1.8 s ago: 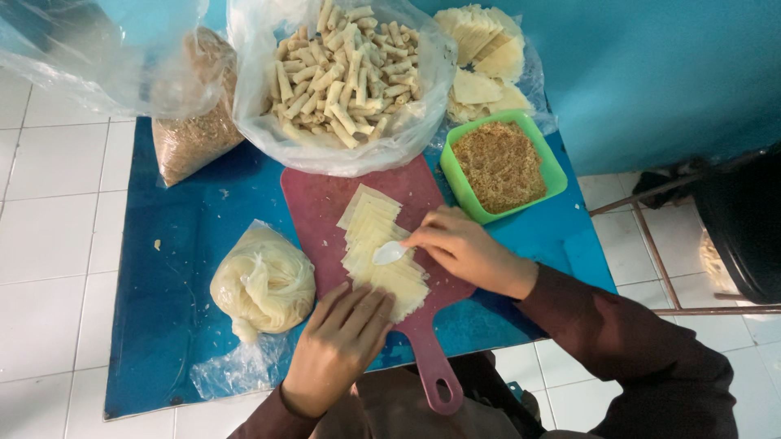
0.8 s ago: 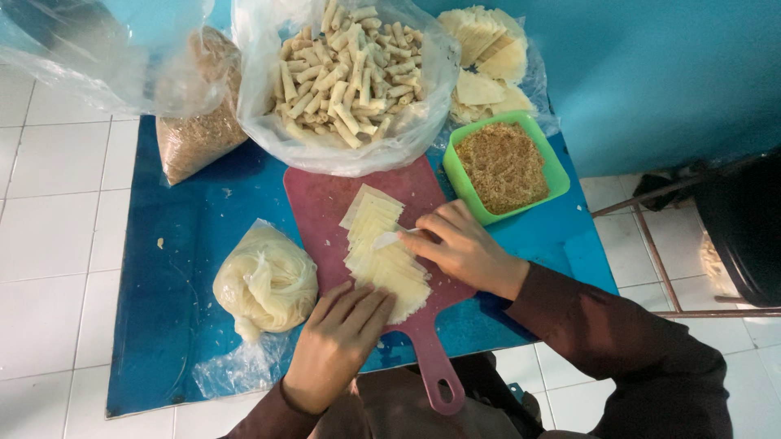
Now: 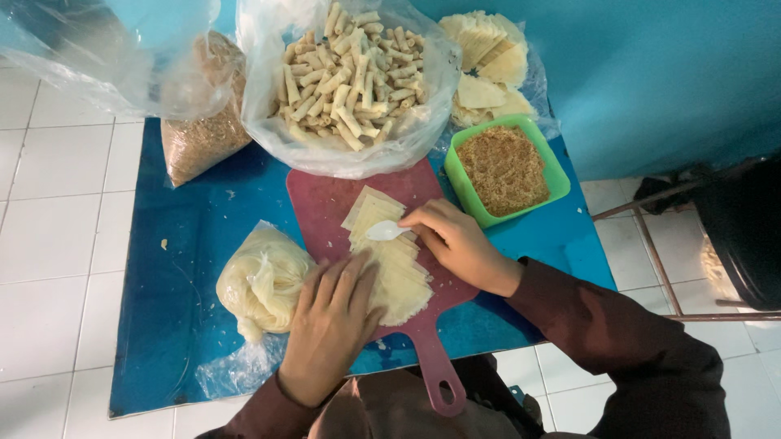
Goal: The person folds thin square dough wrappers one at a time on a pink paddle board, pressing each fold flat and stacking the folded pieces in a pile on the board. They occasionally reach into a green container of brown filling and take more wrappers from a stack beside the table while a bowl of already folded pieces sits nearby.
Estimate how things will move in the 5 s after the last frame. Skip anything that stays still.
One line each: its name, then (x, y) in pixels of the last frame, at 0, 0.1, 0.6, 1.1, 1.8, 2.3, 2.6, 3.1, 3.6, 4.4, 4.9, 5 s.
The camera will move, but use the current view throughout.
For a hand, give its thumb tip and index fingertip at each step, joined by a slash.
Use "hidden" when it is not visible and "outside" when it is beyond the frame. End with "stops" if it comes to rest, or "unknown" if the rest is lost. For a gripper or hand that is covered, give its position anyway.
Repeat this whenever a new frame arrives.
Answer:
white plastic spoon: (392, 230) (394, 231) (393, 241) (389, 219) (390, 215) (393, 205) (388, 216) (387, 194) (393, 203) (387, 186) stops
left hand: (379, 309)/(372, 267) (381, 308)/(370, 258) (381, 305)/(369, 258) (380, 307)/(369, 258) (382, 308)/(371, 259) (379, 291)/(370, 258) (376, 280)/(371, 259) stops
right hand: (413, 232)/(402, 224) (418, 232)/(406, 224) (429, 253)/(402, 237) (424, 230)/(398, 216) (416, 217)/(402, 210) (424, 215)/(405, 203) (416, 230)/(397, 213) (410, 212)/(396, 195) (421, 211)/(407, 200) (403, 194)/(399, 187) stops

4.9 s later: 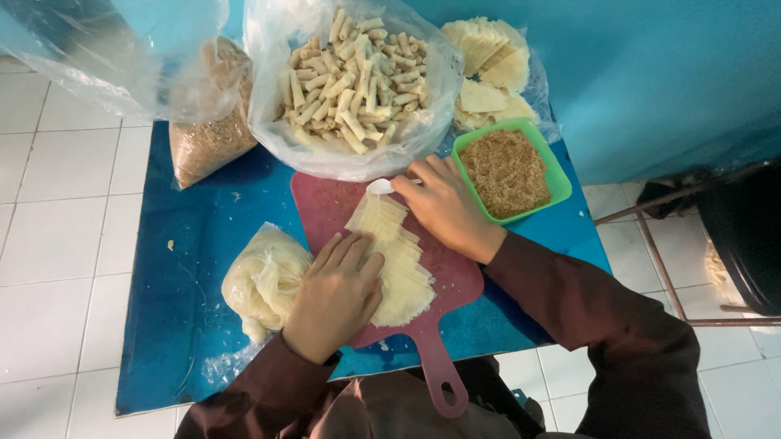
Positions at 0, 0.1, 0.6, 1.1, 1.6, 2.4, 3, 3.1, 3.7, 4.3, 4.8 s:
white plastic spoon: (386, 187) (387, 190) (397, 178) (392, 182) (397, 185) (392, 205) (399, 217) (406, 237) (395, 229) (393, 183) (413, 258)
left hand: (376, 283)/(376, 261) (377, 282)/(376, 261) (380, 278)/(375, 251) (383, 275)/(376, 248) (379, 274)/(377, 248) (372, 286)/(374, 259) (365, 288)/(368, 258) (365, 300)/(367, 265) (388, 310)/(370, 272) stops
right hand: (409, 196)/(397, 188) (406, 198)/(400, 192) (415, 184)/(409, 178) (417, 199)/(400, 185) (416, 201)/(407, 193) (415, 213)/(408, 209) (420, 223)/(419, 221) (426, 243)/(419, 237) (419, 238)/(407, 231) (416, 194)/(403, 183) (435, 261)/(427, 256)

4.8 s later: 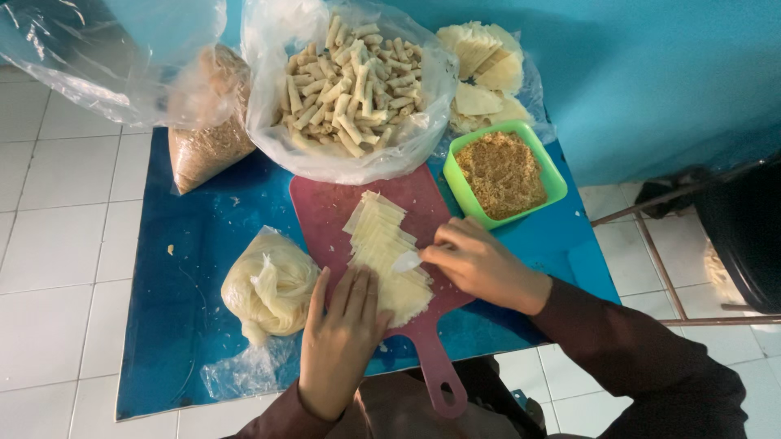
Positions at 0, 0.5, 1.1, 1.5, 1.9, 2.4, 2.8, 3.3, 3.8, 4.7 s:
white plastic spoon: (411, 260) (397, 242) (406, 177) (421, 187) (429, 200) stops
left hand: (386, 311)/(367, 275) (386, 312)/(367, 275) (387, 310)/(369, 274) (385, 309)/(366, 276) (363, 313)/(361, 289) (378, 313)/(362, 311) (383, 307)/(365, 310) (380, 310)/(367, 309) (381, 301)/(369, 300) (401, 312)/(402, 299)
right hand: (433, 263)/(426, 258) (425, 245)/(413, 242) (433, 204)/(416, 185) (425, 212)/(423, 200) (493, 192)/(492, 172) (495, 178)/(498, 177) (412, 293)/(407, 281) (408, 308)/(391, 294) (409, 300)/(394, 290) (423, 295)/(433, 286)

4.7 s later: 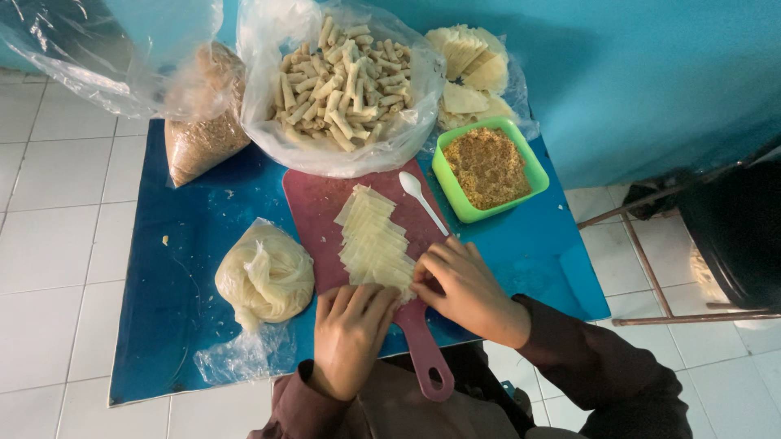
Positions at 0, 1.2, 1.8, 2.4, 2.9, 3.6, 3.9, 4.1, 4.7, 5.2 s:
left hand: (392, 305)/(393, 292) (390, 314)/(396, 296) (379, 322)/(388, 298) (377, 297)/(373, 290) (384, 297)/(376, 288) (369, 315)/(378, 293) (379, 304)/(380, 283) (378, 299)/(377, 285) (375, 292)/(373, 277) (374, 289)/(369, 271)
right hand: (414, 289)/(423, 280) (404, 297)/(401, 282) (408, 304)/(397, 296) (398, 320)/(393, 287) (397, 295)/(392, 285) (400, 304)/(393, 289) (396, 302)/(394, 289) (402, 295)/(396, 283) (400, 288)/(394, 279) (398, 289)/(396, 281)

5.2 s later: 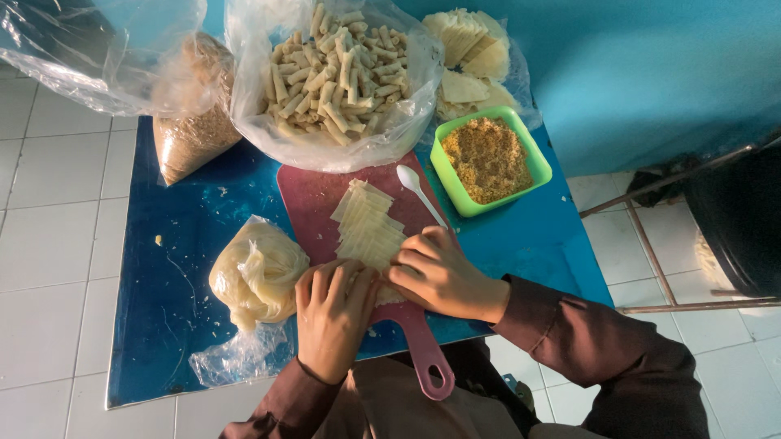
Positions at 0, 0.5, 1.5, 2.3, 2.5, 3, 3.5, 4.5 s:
thin square dough wrapper: (382, 273) (381, 264) (381, 258) (391, 240) (385, 217) (346, 100) hidden hidden
left hand: (373, 284)/(368, 266) (368, 284)/(368, 253) (365, 285)/(352, 264) (366, 286)/(362, 260) (367, 286)/(363, 258) (371, 295)/(354, 274) (366, 296)/(352, 290) (361, 296)/(350, 278)
right hand: (398, 283)/(396, 275) (398, 272)/(389, 261) (396, 234)/(391, 229) (393, 243)/(391, 232) (395, 224)/(397, 208) (405, 116)/(404, 93) (480, 175)/(468, 158) (448, 196)/(449, 190)

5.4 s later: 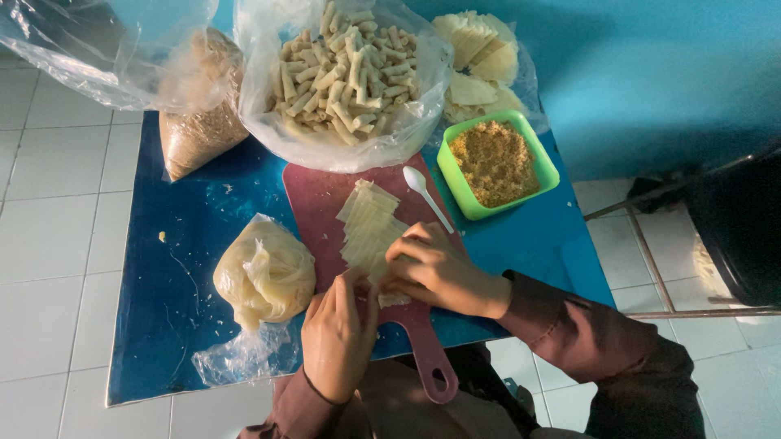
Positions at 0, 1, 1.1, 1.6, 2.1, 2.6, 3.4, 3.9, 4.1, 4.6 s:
left hand: (372, 294)/(361, 274) (382, 293)/(375, 281) (383, 296)/(379, 282) (387, 293)/(384, 276) (385, 295)/(378, 269) (380, 297)/(373, 271) (376, 294)/(373, 286) (379, 300)/(378, 280) stops
right hand: (395, 294)/(385, 283) (424, 277)/(423, 266) (420, 282)/(425, 270) (411, 286)/(416, 275) (414, 299)/(398, 287) (411, 302)/(390, 287) (400, 303)/(386, 288) (395, 290)/(390, 279) (397, 288)/(397, 274) (407, 293)/(393, 282)

